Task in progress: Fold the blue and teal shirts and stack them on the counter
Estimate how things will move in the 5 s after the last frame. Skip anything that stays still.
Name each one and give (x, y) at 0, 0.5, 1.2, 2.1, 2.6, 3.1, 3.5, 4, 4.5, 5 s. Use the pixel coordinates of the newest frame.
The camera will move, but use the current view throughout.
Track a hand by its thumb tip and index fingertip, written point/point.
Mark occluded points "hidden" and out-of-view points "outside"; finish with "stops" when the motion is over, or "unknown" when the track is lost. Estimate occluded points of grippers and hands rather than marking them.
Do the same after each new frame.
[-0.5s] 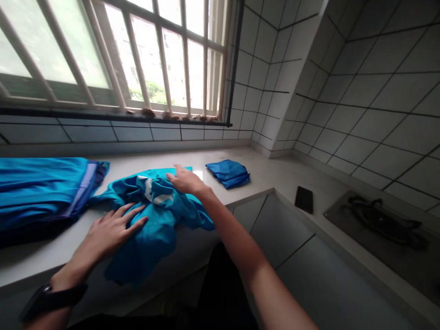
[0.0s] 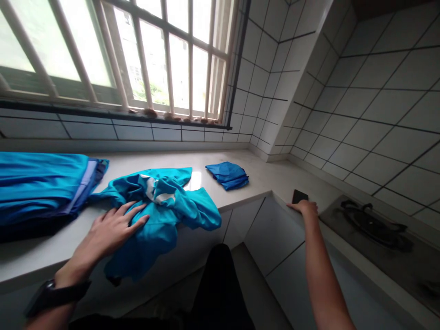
black smartphone: (300, 197) (285, 189) (151, 208) (147, 212) (145, 215) (150, 216) (149, 216) (149, 216) (148, 220) (151, 232)
left hand: (143, 229)/(156, 211) (147, 218)/(148, 206) (134, 211)/(141, 210) (125, 204)/(140, 212) (132, 209)/(133, 217) stops
right hand: (285, 202)/(301, 203) (266, 199)/(276, 190) (147, 235)/(175, 196) (152, 235)/(175, 197) (150, 238)/(174, 199) (169, 217)/(173, 201) (170, 217)/(171, 203) (163, 228)/(172, 202) (165, 218)/(167, 208) (171, 216)/(164, 214)

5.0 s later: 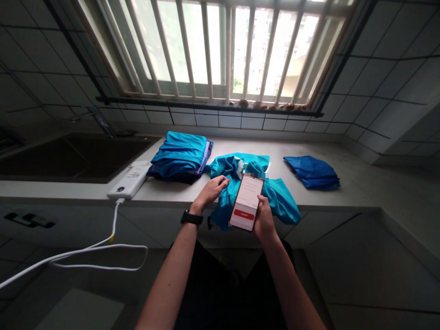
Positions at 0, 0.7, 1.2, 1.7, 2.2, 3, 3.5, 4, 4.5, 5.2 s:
black smartphone: (247, 202) (244, 203) (244, 203) (244, 203) (244, 203) (244, 204) (244, 204) (248, 204) (260, 208) (429, 222)
right hand: (256, 194)/(250, 190) (250, 207)/(249, 194) (254, 205)/(250, 192) (254, 205)/(249, 191) (254, 204)/(250, 194) (254, 204)/(250, 195) (256, 196)/(246, 193) (260, 197)/(242, 189) (268, 201)/(251, 192) outside/(434, 224)

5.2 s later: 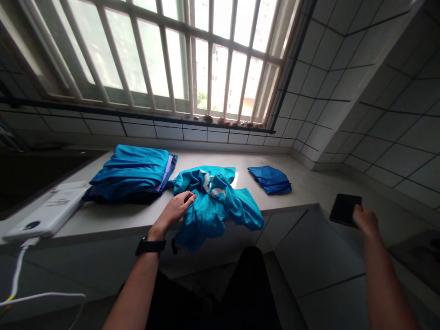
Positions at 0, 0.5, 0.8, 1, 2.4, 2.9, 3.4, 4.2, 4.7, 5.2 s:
teal shirt with white print: (213, 204) (213, 204) (213, 204) (213, 204) (205, 231) (216, 237) (227, 226) (209, 235) (246, 218) (242, 216)
black smartphone: (345, 210) (346, 214) (346, 217) stops
left hand: (197, 197)/(195, 201) (196, 197)/(194, 203) (196, 197)/(195, 203) (196, 197)/(196, 199) (197, 197)/(196, 197) (196, 234)/(205, 210) (207, 218)/(198, 214) (200, 198)/(184, 189) (221, 252)/(223, 239) (177, 197)/(183, 198)

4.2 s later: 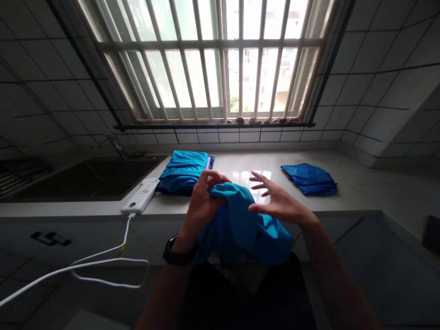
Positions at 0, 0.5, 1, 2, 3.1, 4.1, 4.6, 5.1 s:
teal shirt with white print: (241, 225) (278, 214) (273, 212) (237, 233) (243, 204) (240, 205) (246, 203) (247, 201)
left hand: (233, 192)/(220, 183) (253, 244)/(255, 233) (214, 190)/(220, 192) (247, 185)/(239, 187) (233, 194)/(232, 187) (231, 189)/(232, 183) (229, 181)/(232, 175) (199, 197)/(190, 198)
right hand: (251, 206)/(248, 195) (285, 165)/(283, 164) unknown

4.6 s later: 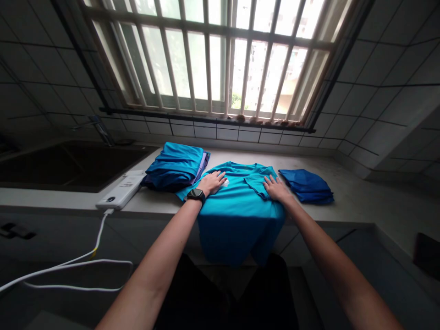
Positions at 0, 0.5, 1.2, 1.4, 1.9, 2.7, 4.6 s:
left hand: (224, 181)/(227, 175) (189, 196)/(180, 196) (227, 185)/(226, 180) (226, 184)/(225, 181) (219, 171)/(221, 164) (219, 174)/(224, 168) (225, 165)/(228, 169)
right hand: (262, 186)/(261, 179) (263, 183)/(263, 176) (263, 183)/(264, 176) (263, 184)/(264, 177) (268, 172)/(270, 170) (261, 172)/(263, 172) (261, 174)/(259, 171)

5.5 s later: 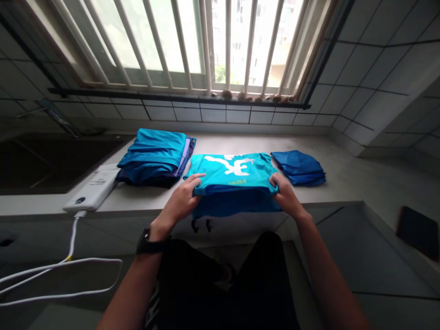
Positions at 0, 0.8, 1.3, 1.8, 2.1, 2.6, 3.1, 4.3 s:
teal shirt with white print: (234, 182) (236, 185) (227, 191) (232, 194) (235, 196) (234, 196) (231, 189) (164, 105)
left hand: (200, 192)/(207, 189) (218, 209)/(219, 186) (229, 207)/(228, 196) (213, 197)/(210, 193) (219, 202)/(218, 181) (196, 170)/(202, 174) (198, 204)/(205, 201) (129, 124)/(123, 104)
right hand: (272, 192)/(272, 190) (246, 201)/(249, 186) (252, 188)/(245, 183) (250, 172)/(243, 170) (243, 204)/(247, 181) (263, 168)/(261, 169) (265, 202)/(256, 202) (196, 90)/(180, 82)

